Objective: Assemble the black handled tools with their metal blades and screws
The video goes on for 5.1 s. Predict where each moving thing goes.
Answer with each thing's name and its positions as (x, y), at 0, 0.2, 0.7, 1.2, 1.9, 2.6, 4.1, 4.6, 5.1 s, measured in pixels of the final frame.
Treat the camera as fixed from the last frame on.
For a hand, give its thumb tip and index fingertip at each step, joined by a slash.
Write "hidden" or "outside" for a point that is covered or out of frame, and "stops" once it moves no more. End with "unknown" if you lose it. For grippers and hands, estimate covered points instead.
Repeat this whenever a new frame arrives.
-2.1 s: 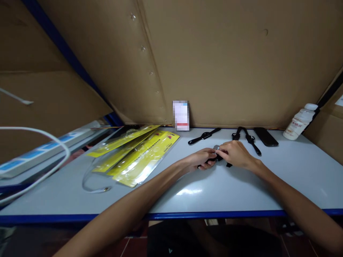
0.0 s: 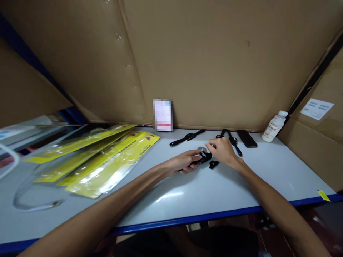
black two-handled spokeshave body: (205, 157) (205, 155) (205, 159) (205, 161) (205, 161) (205, 161) (201, 142) (233, 141) (233, 153)
left hand: (203, 157)/(206, 157) (204, 156)/(207, 154) (204, 160)/(202, 163) (203, 161)/(203, 165) (203, 163)/(205, 167) (202, 162)/(203, 166) (201, 153)/(196, 147) (197, 141)/(197, 146) (183, 142)/(183, 135)
right hand: (206, 143)/(210, 152) (210, 142)/(212, 148) (207, 157)/(211, 160) (207, 155)/(214, 162) (206, 156)/(213, 164) (206, 154)/(215, 160) (209, 133)/(208, 142) (226, 127)/(226, 135) (227, 144)/(227, 144)

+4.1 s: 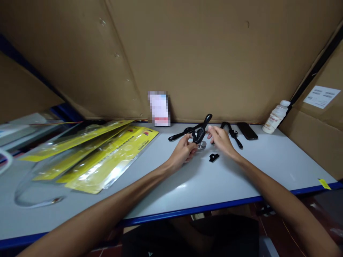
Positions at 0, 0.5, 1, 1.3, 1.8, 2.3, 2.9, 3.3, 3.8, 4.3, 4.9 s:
black two-handled spokeshave body: (199, 134) (233, 133) (232, 145) (232, 143) (232, 142) stops
black two-handled spokeshave body: (188, 131) (188, 131) (188, 131) (188, 131) (188, 137) (186, 132) (191, 136) (192, 136) (195, 139) (199, 142) (199, 142)
small black cap plate: (214, 157) (214, 157) (214, 157) (214, 157) (214, 157) (214, 157) (214, 157) (214, 157) (212, 158) (204, 145) (202, 144)
left hand: (201, 146)/(196, 141) (196, 134)/(196, 139) (182, 136)/(182, 129) (179, 138)/(181, 135) (189, 141)/(185, 138) (189, 132)/(186, 138) (190, 136)/(191, 141) (192, 136)/(193, 141) (194, 137)/(195, 143) (200, 136)/(201, 148) (198, 136)/(200, 147)
right hand: (208, 126)/(207, 135) (226, 119)/(226, 127) (227, 137)/(227, 137) (228, 131)/(229, 132) (211, 136)/(213, 138) (206, 145)/(204, 143) (208, 142)/(207, 139) (212, 138)/(210, 136) (216, 162)/(213, 157) (199, 145)/(206, 145) (202, 139)/(205, 140)

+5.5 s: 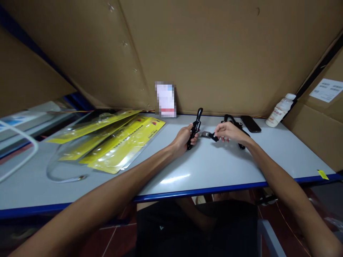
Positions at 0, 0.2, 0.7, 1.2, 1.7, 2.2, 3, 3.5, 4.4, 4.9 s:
black two-handled spokeshave body: (196, 127) (196, 127) (196, 126) (198, 127) (203, 128) (204, 128) (201, 131) (202, 135) (203, 138) (201, 138)
flat metal blade: (205, 134) (205, 134) (204, 133) (207, 131) (210, 134) (208, 133) (200, 127) (200, 130) stops
small black cap plate: (214, 137) (211, 145) (211, 145) (211, 145) (211, 145) (211, 145) (211, 145) (211, 145) (204, 137) (201, 140)
left hand: (194, 124)/(199, 130) (193, 123)/(199, 130) (194, 122)/(198, 128) (197, 127)/(199, 131) (202, 126)/(202, 133) (201, 128)/(201, 134) (200, 128)/(201, 140) (202, 133)/(201, 143) (204, 135)/(199, 144) (202, 132)/(199, 144)
right hand: (215, 134)/(216, 134) (213, 139)/(213, 140) (205, 138)/(204, 131) (206, 131)/(211, 129) (207, 133)/(211, 134) (207, 134)/(215, 136) (204, 132)/(207, 137) (207, 132)/(208, 138) (211, 136)/(204, 135) (209, 142)/(200, 137)

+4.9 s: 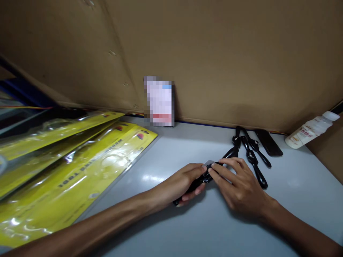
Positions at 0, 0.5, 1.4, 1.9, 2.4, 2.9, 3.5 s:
black two-handled spokeshave body: (209, 173) (207, 175) (212, 169) (212, 172) (212, 177) (210, 179) (214, 197)
small black cap plate: (209, 174) (207, 175) (213, 169) (213, 172) (213, 177) (210, 181) (214, 199)
small silver screw: hidden hidden (229, 163) (225, 167) (218, 173) hidden hidden
left hand: (212, 164)/(205, 181) (213, 159)/(204, 180) (214, 171)/(200, 182) (214, 171)/(202, 182) (217, 174)/(205, 186) (215, 175)/(207, 185) (216, 195)/(210, 204)
right hand: (221, 180)/(209, 171) (224, 181)/(206, 174) (236, 161)/(232, 165) (229, 181)/(230, 186) (221, 169)/(223, 177) (214, 173)/(213, 180) (220, 189)/(215, 195)

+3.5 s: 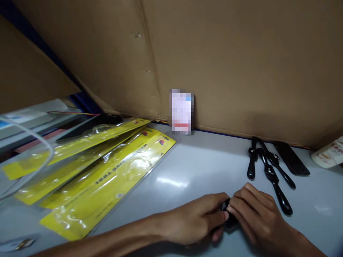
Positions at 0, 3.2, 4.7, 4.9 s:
black two-handled spokeshave body: (229, 216) (232, 221) (233, 223) (229, 223)
small black cap plate: (230, 218) hidden (232, 225) (228, 225)
right hand: (237, 207)/(231, 213) (234, 220)/(241, 228) (239, 227)/(233, 226) (237, 227)/(229, 218)

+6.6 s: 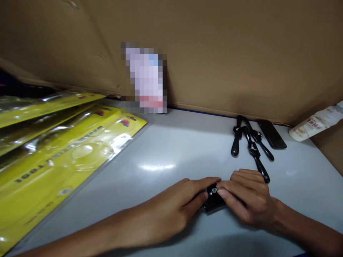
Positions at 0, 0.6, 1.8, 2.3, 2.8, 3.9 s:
left hand: (216, 193)/(230, 194) (213, 195)/(229, 194) (211, 194)/(230, 189) (215, 193)/(230, 193) (216, 193)/(229, 193) (214, 197)/(224, 204)
right hand: (221, 190)/(219, 196) (219, 192)/(217, 196) (224, 181)/(228, 197) (223, 178)/(234, 197) (219, 190)/(219, 194) (219, 199)/(208, 197)

